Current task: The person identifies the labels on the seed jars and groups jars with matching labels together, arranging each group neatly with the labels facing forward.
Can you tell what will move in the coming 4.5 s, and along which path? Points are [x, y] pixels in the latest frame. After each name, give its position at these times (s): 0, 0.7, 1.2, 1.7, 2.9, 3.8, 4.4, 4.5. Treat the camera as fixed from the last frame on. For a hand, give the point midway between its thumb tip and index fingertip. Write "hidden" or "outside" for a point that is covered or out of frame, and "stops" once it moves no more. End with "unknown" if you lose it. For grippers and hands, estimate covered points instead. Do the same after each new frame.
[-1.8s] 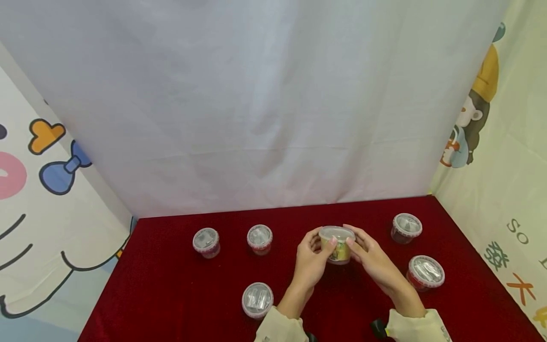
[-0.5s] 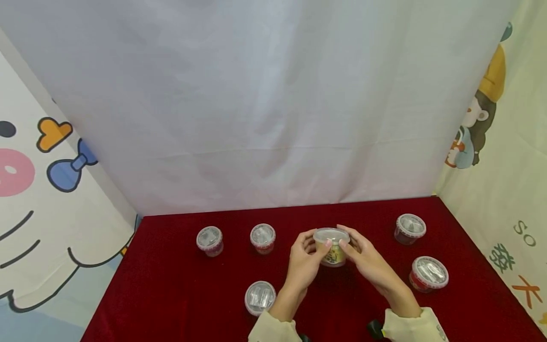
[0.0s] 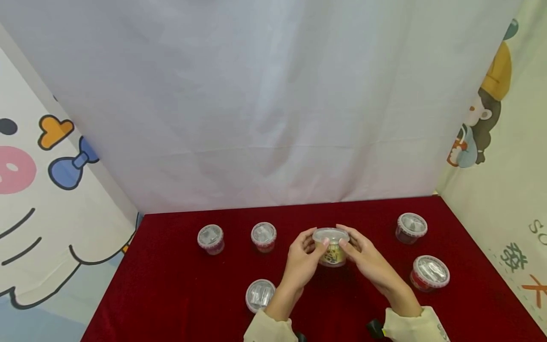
yellow-labeled seed jar: [331, 247] [326, 249] [323, 249] [316, 255] [301, 267] [299, 281] stops
left hand: [317, 230] [312, 233] [310, 234] [302, 239] [291, 256] [291, 279] stops
right hand: [330, 228] [326, 229] [323, 230] [316, 236] [302, 253] [299, 274] [295, 279] [295, 281]

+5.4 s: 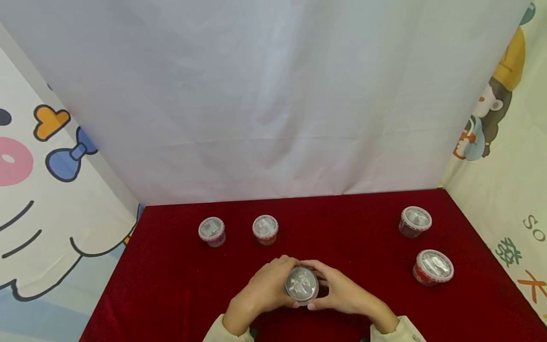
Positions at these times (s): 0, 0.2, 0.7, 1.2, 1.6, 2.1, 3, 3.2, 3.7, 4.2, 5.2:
left hand: [296, 279] [302, 273] [328, 266] [347, 265] [361, 268] [370, 262] [387, 256] [390, 258] [397, 258] [406, 259] [412, 259]
right hand: [298, 276] [302, 272] [327, 257] [354, 249] [369, 247] [392, 244] [421, 248] [422, 249] [418, 253] [422, 256] [422, 258]

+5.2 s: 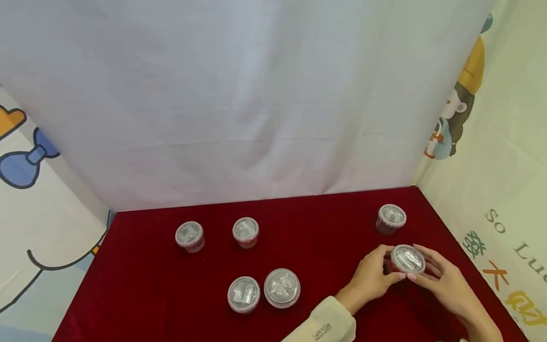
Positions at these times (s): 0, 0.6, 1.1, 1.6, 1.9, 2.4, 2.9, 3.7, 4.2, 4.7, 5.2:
red-labeled seed jar: [407, 262] [385, 258] [371, 259] [351, 254] [342, 254] [332, 255] [324, 255] [310, 252] [303, 251] [301, 249] [298, 249]
left hand: [389, 255] [374, 249] [361, 249] [342, 243] [334, 244] [322, 243] [315, 242] [299, 237] [292, 236] [291, 236] [288, 233]
right hand: [399, 254] [381, 248] [368, 248] [350, 243] [340, 243] [330, 240] [323, 240] [309, 235] [303, 234] [299, 232] [297, 232]

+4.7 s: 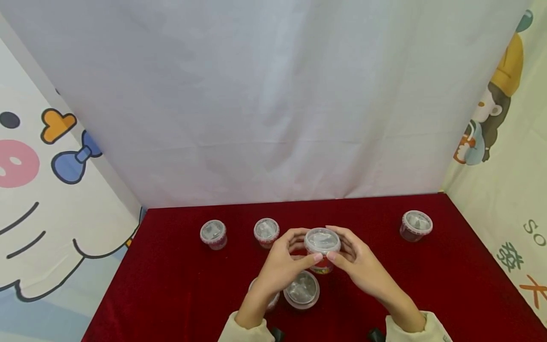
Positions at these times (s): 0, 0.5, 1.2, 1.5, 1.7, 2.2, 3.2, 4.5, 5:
red-labeled seed jar: [322, 250] [318, 250] [318, 250] [315, 247] [315, 247] [312, 248] [308, 248] stops
left hand: [311, 238] [307, 235] [305, 235] [304, 234] [304, 234] [302, 234] [298, 234] [295, 232] [294, 232]
right hand: [319, 235] [317, 234] [315, 234] [314, 233] [313, 233] [312, 232] [307, 232] stops

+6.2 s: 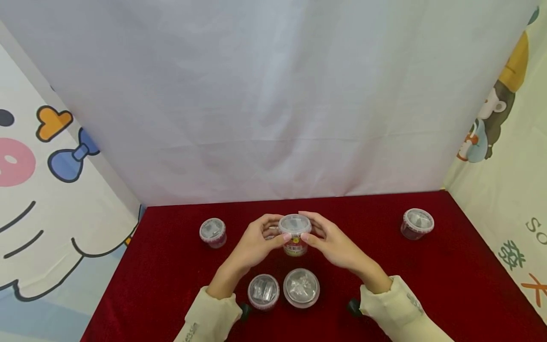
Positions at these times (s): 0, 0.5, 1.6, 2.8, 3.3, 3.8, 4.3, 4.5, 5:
red-labeled seed jar: [295, 235] [293, 230] [291, 222] [292, 223] [291, 225] stops
right hand: [295, 221] [292, 216] [291, 213] [290, 215] [290, 217] [291, 219] [292, 221] [294, 220] [309, 216]

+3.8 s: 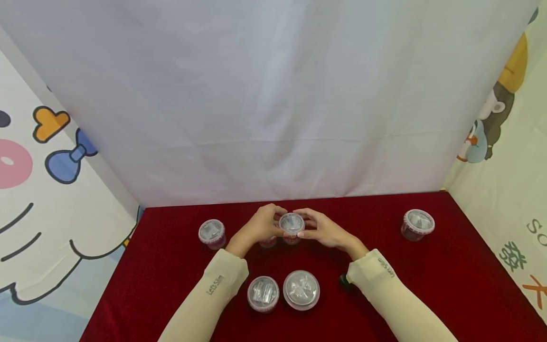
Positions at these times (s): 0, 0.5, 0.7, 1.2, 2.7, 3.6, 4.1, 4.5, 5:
left hand: [284, 221] [284, 220] [283, 219] [291, 219] [339, 253] [366, 255] [373, 250] [376, 246] [379, 240]
right hand: [290, 220] [292, 222] [294, 221] [309, 217] [358, 217] [387, 220] [402, 221] [413, 220] [417, 219]

